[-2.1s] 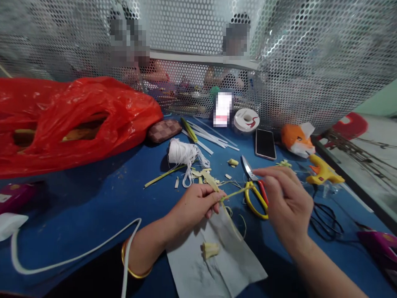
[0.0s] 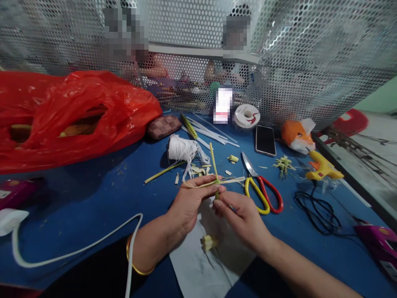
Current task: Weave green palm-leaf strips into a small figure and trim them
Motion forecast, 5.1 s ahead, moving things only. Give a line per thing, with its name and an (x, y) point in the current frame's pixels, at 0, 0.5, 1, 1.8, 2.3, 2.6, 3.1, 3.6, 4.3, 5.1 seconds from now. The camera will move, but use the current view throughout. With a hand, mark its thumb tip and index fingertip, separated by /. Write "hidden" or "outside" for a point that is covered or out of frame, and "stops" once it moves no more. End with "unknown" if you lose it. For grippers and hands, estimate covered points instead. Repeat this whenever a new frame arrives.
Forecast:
woven green palm-leaf strips: (218, 183) (217, 175) (215, 179) (223, 202) (214, 192) (210, 187) (208, 187) (218, 193) (216, 191) (209, 185)
left hand: (223, 184)/(220, 176) (210, 168)/(219, 172) (223, 179)/(221, 173) (234, 222)/(231, 231) (225, 186)/(226, 191) (219, 179)/(223, 180) (216, 179)/(220, 178) (228, 186)/(230, 191) (219, 181)/(224, 184) (213, 178)/(218, 178)
right hand: (216, 200)/(221, 219) (224, 190)/(227, 204) (234, 186)/(225, 189) (219, 200)/(225, 208) (223, 211)/(214, 204) (219, 208)/(212, 202) (212, 207)/(204, 204) (230, 189)/(229, 197) (224, 187)/(229, 193) (226, 195)/(218, 195)

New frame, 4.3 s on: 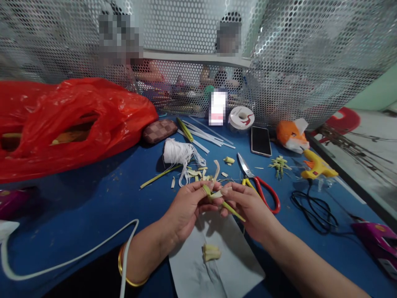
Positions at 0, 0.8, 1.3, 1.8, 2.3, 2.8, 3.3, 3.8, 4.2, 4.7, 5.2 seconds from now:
woven green palm-leaf strips: (212, 195) (205, 188) (209, 196) (213, 197) (216, 195) (216, 198) (213, 193) stops
left hand: (214, 184)/(220, 186) (209, 181)/(213, 181) (218, 188)/(220, 193) (224, 193)/(223, 201) (223, 197)/(221, 197) (221, 195)/(215, 192) (214, 189)/(212, 187) (218, 191)/(213, 190) (217, 191)/(213, 191) (215, 192)/(215, 190) (213, 193)/(214, 190)
right hand: (219, 190)/(224, 196) (221, 198)/(214, 199) (221, 199)/(216, 202) (222, 194)/(218, 200) (223, 192)/(222, 199) (221, 193)/(222, 197) (224, 198)/(217, 197) (224, 193)/(217, 198) (225, 195)/(216, 199) (228, 189)/(220, 192) (223, 192)/(219, 194)

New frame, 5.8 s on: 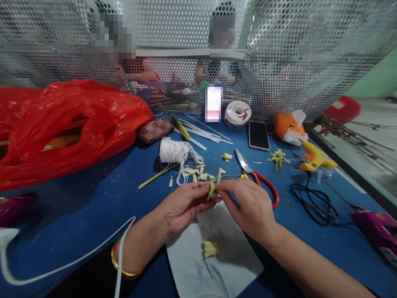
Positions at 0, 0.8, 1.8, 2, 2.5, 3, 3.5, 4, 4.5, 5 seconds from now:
woven green palm-leaf strips: (212, 190) (214, 195) (216, 211) (223, 208) (224, 210) (228, 217) (219, 202) (215, 199) (219, 201) (218, 197)
left hand: (211, 188)/(216, 187) (212, 190)/(217, 189) (227, 208)/(219, 209) (229, 210)/(227, 204) (230, 205)/(229, 212) (231, 211)/(230, 224) (223, 195)/(226, 209) (220, 191)/(224, 199) (223, 199)/(227, 202) (219, 192)/(223, 195)
right hand: (221, 189)/(217, 191) (222, 190)/(218, 182) (217, 193)/(218, 202) (219, 188)/(220, 191) (219, 192)/(219, 187) (215, 193)/(218, 189) (227, 175)/(222, 178) (222, 181)/(228, 187) (227, 176)/(230, 183) (227, 173)/(228, 179)

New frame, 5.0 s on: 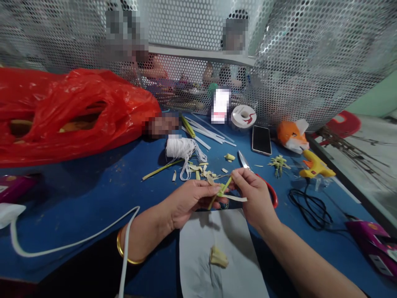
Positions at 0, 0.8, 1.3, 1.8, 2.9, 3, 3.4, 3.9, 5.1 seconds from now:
woven green palm-leaf strips: (221, 192) (217, 179) (215, 180) (213, 175) (214, 183) (213, 183) (215, 186) (214, 189) (226, 214)
left hand: (223, 187)/(226, 191) (228, 185)/(223, 180) (224, 182)/(220, 183) (222, 179)/(216, 174) (217, 174)/(220, 183) (218, 176)/(221, 180) (219, 179)/(220, 183) (220, 184)/(217, 189) (238, 216)/(229, 232)
right hand: (231, 170)/(231, 177) (212, 191)/(217, 207) (207, 205)/(224, 221) (223, 177)/(222, 192) (226, 179)/(231, 195) (226, 179)/(229, 193) (219, 184)/(225, 201) (225, 186)/(234, 202) (221, 186)/(225, 196)

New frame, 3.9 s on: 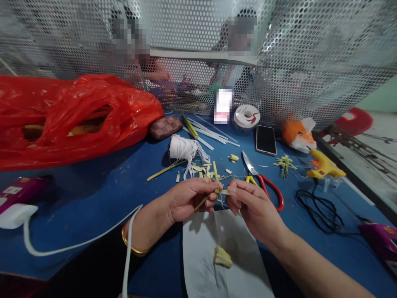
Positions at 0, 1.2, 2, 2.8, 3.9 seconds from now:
woven green palm-leaf strips: (218, 190) (231, 216) (227, 192) (229, 198) (231, 205)
left hand: (224, 185)/(221, 190) (243, 218)/(234, 234) (237, 195)/(234, 195) (236, 196)/(234, 204) (239, 209)/(238, 220)
right hand: (229, 187)/(238, 203) (225, 187)/(230, 197) (236, 174)/(237, 185) (237, 173)/(234, 168) (227, 185)/(228, 192)

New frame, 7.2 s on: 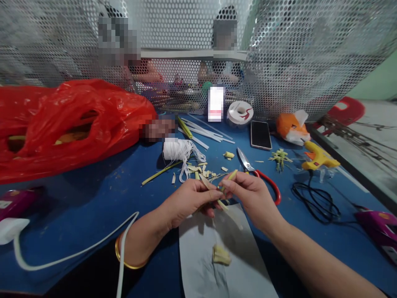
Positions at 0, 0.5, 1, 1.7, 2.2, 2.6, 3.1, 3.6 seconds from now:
woven green palm-leaf strips: (220, 190) (214, 183) (211, 178) (219, 187) (216, 184) (219, 195) (222, 199) (209, 172)
left hand: (227, 193)/(225, 202) (217, 176)/(222, 183) (219, 181)/(218, 173) (225, 185)/(224, 190) (220, 178)/(223, 188) (227, 194)/(219, 208) (229, 206)/(219, 216) (216, 176)/(213, 168)
right hand: (221, 182)/(223, 191) (227, 171)/(222, 170) (207, 196)/(215, 208) (232, 170)/(230, 175) (238, 167)/(233, 165) (221, 182)/(218, 180) (219, 187)/(219, 197) (217, 189)/(216, 198)

